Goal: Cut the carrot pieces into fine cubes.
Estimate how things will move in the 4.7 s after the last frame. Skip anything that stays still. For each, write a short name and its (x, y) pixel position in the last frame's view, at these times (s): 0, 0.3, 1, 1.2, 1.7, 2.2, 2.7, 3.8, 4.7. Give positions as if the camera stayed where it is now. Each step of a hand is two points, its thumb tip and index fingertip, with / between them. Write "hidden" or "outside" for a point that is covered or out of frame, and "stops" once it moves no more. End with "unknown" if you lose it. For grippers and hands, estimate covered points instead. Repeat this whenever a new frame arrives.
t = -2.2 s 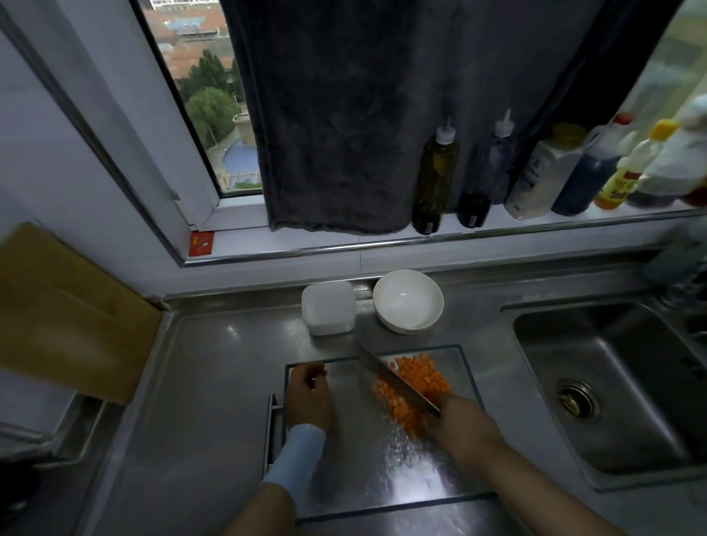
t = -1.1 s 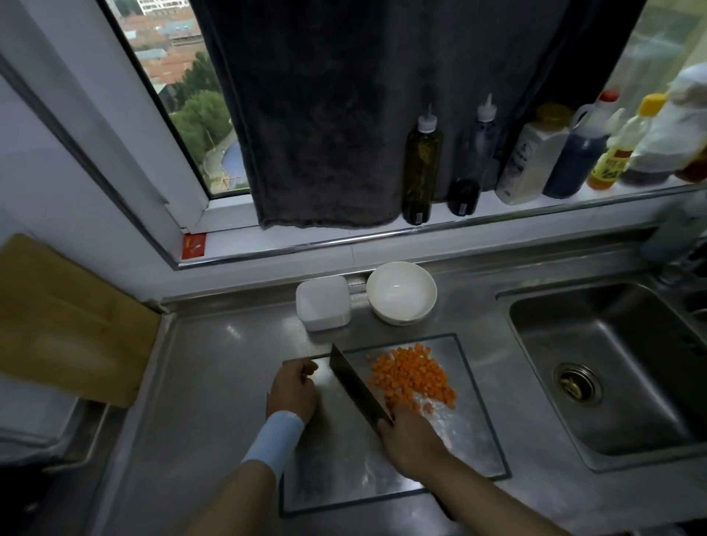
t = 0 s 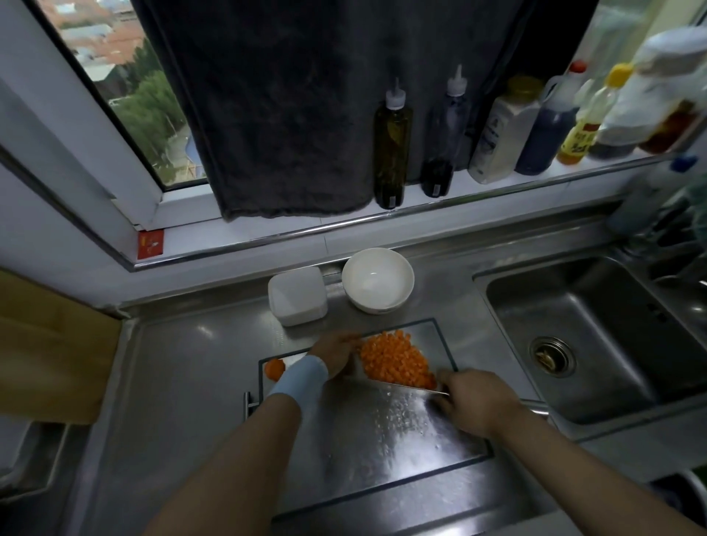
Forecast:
steel cleaver: (400, 387) (371, 404) (329, 363) (329, 365) (330, 367) (345, 383) (349, 382) (343, 400) (334, 427)
carrot piece: (274, 369) (277, 372) (284, 378) (305, 390) (314, 414) (328, 413) (329, 412) (343, 414) (335, 413)
left hand: (362, 346)/(367, 340) (283, 340)/(299, 322) (286, 374)/(289, 371) (305, 388)/(307, 386) (312, 415)/(315, 403) (327, 419)/(331, 419) (290, 395)/(305, 387) (336, 424)/(341, 419) (328, 423)/(338, 421)
right hand: (430, 396)/(437, 386) (401, 406)/(409, 394) (354, 386)/(357, 382) (352, 388)/(355, 389) (354, 395)/(356, 400) (370, 412)/(374, 417) (366, 413)/(372, 417) (359, 437)/(366, 440) (360, 449)/(361, 442)

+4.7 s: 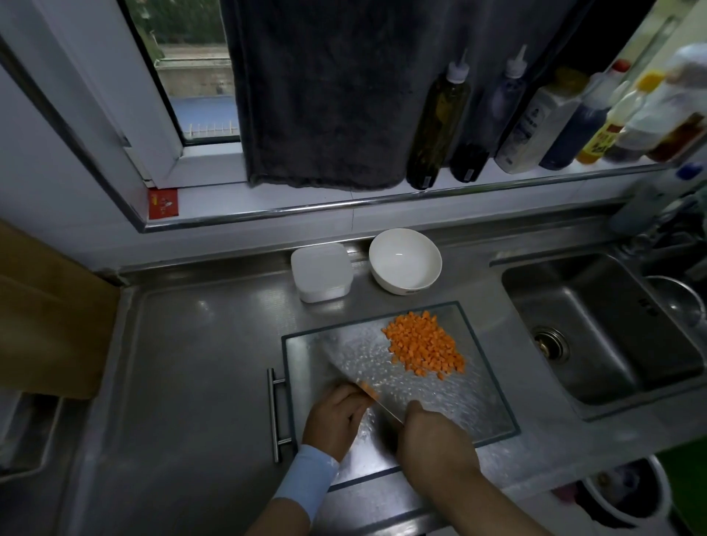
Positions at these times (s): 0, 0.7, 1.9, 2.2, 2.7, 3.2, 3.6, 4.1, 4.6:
steel cleaver: (378, 402) (370, 386) (367, 379) (376, 355) (383, 368) (381, 370) (377, 372) (377, 390) (373, 378)
right hand: (408, 424)/(406, 418) (405, 424)/(407, 415) (393, 412)/(400, 416) (403, 386)/(410, 394) (403, 394)/(412, 402) (404, 398)/(410, 407) (399, 398)/(407, 409) (415, 418)/(410, 410) (399, 408)/(404, 409)

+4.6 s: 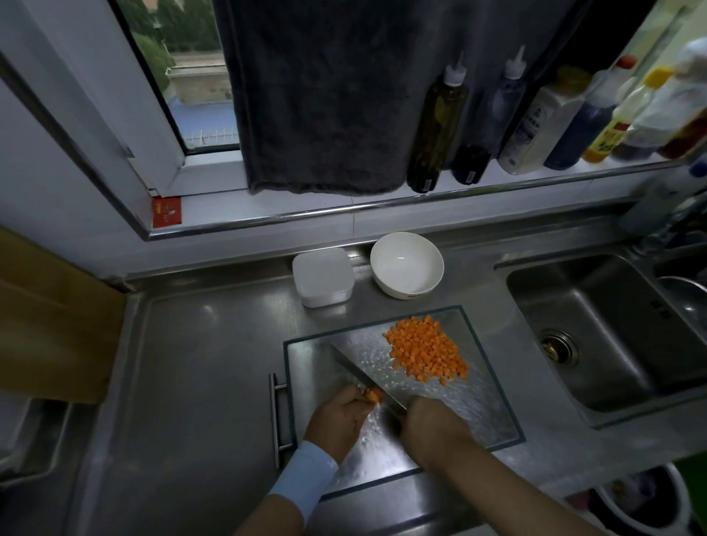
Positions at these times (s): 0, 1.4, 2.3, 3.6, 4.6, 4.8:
steel cleaver: (373, 385) (361, 379) (351, 373) (362, 390) (362, 395) (395, 371)
left hand: (367, 406)/(376, 411) (370, 409)/(377, 403) (367, 407)/(372, 405) (364, 405)/(369, 406) (305, 364)/(315, 362) (321, 365)/(338, 366)
right hand: (399, 415)/(404, 415) (381, 407)/(395, 414) (380, 406)/(383, 406) (398, 427)/(399, 424) (390, 423)/(403, 430) (420, 400)/(429, 405)

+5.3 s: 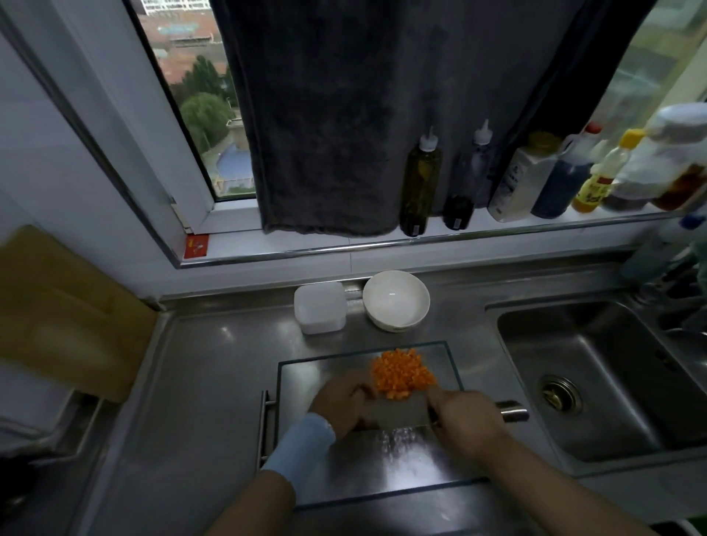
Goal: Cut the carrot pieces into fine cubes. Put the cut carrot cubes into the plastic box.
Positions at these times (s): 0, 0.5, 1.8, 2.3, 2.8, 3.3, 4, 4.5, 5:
steel cleaver: (398, 414) (389, 420) (381, 433) (383, 443) stops
white plastic box: (321, 314) (321, 314) (321, 314) (321, 314) (317, 316) (313, 326) (304, 330) (305, 322) (319, 319)
translucent plastic lid: (320, 303) (320, 303) (320, 303) (320, 303) (318, 308) (315, 320) (308, 316) (308, 316) (267, 330)
left hand: (357, 396)/(373, 398) (351, 379)/(374, 379) (361, 424)/(365, 416) (311, 335)/(314, 328) (293, 315)/(297, 301) (288, 322)/(290, 300) (300, 338)/(282, 307) (274, 303)/(279, 293) (237, 336)/(240, 324)
right hand: (432, 427)/(431, 405) (437, 425)/(430, 403) (429, 468)/(430, 441) (333, 340)/(334, 335) (316, 346)/(307, 306) (309, 347)/(300, 319) (309, 337)/(301, 306) (321, 284)/(312, 283) (312, 340)/(303, 319)

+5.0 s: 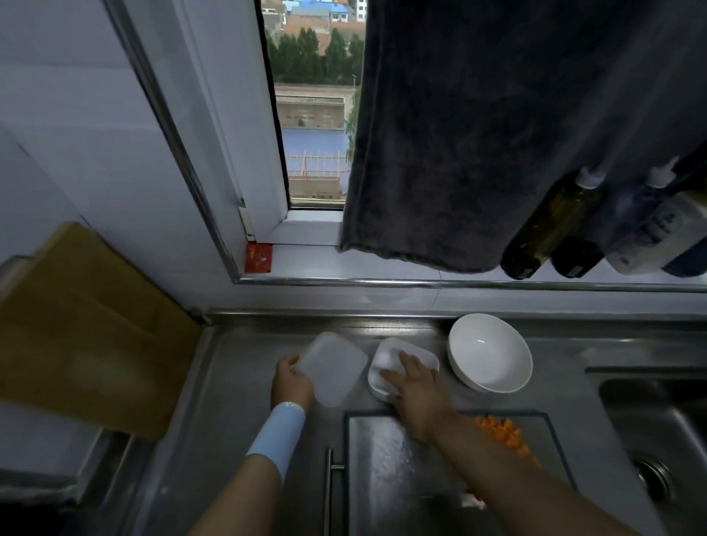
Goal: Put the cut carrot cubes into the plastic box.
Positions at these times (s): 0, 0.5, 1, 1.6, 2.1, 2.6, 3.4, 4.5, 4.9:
steel cleaver: (442, 516) (442, 516) (442, 516) (457, 503) (469, 474) (544, 447) (510, 467) (461, 451) (467, 447)
pile of diced carrot: (503, 445) (503, 445) (503, 445) (503, 445) (503, 445) (512, 462) (509, 467) (451, 460) (435, 460)
white plastic box: (400, 368) (411, 377) (415, 442) (418, 459) (436, 489) stops
translucent plastic lid: (330, 368) (348, 382) stops
left hand: (299, 375)/(302, 358) (335, 391)/(317, 378) (394, 446)/(403, 409) (460, 486)/(460, 447) (487, 477)/(486, 458) (534, 483)/(529, 438) (541, 479)/(527, 433) (470, 466)/(454, 431) (462, 482)/(463, 449)
right hand: (393, 395)/(380, 365) (423, 424)/(402, 404) (426, 498)/(405, 478) outside/(527, 519) outside (639, 524)/outside outside (554, 529)/outside (555, 521)/outside

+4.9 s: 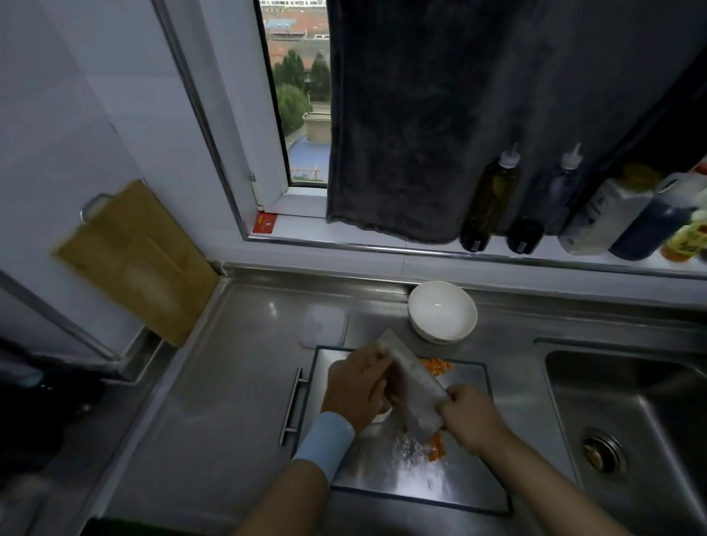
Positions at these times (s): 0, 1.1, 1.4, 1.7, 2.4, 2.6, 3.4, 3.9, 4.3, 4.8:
steel cleaver: (414, 385) (382, 387) (383, 374) (430, 379) (532, 419) (509, 421) (472, 416) (464, 430) (434, 392) (389, 373)
pile of diced carrot: (383, 384) (351, 382) stops
left hand: (381, 377)/(388, 359) (359, 389)/(370, 364) (353, 403)/(368, 391) (380, 379)/(393, 368) (460, 458)/(485, 438) (443, 438)/(451, 417) (452, 387)/(440, 356) (467, 398)/(460, 363) (426, 365)/(420, 335) (354, 371)/(362, 366)
right hand: (445, 409)/(443, 421) (417, 415)/(409, 424) (415, 409)/(408, 417) (455, 417)/(448, 423) (549, 468)/(553, 483) (529, 466)/(526, 475) (489, 449)/(491, 461) (478, 453)/(472, 458) (448, 415)/(447, 428) (416, 401)/(412, 414)

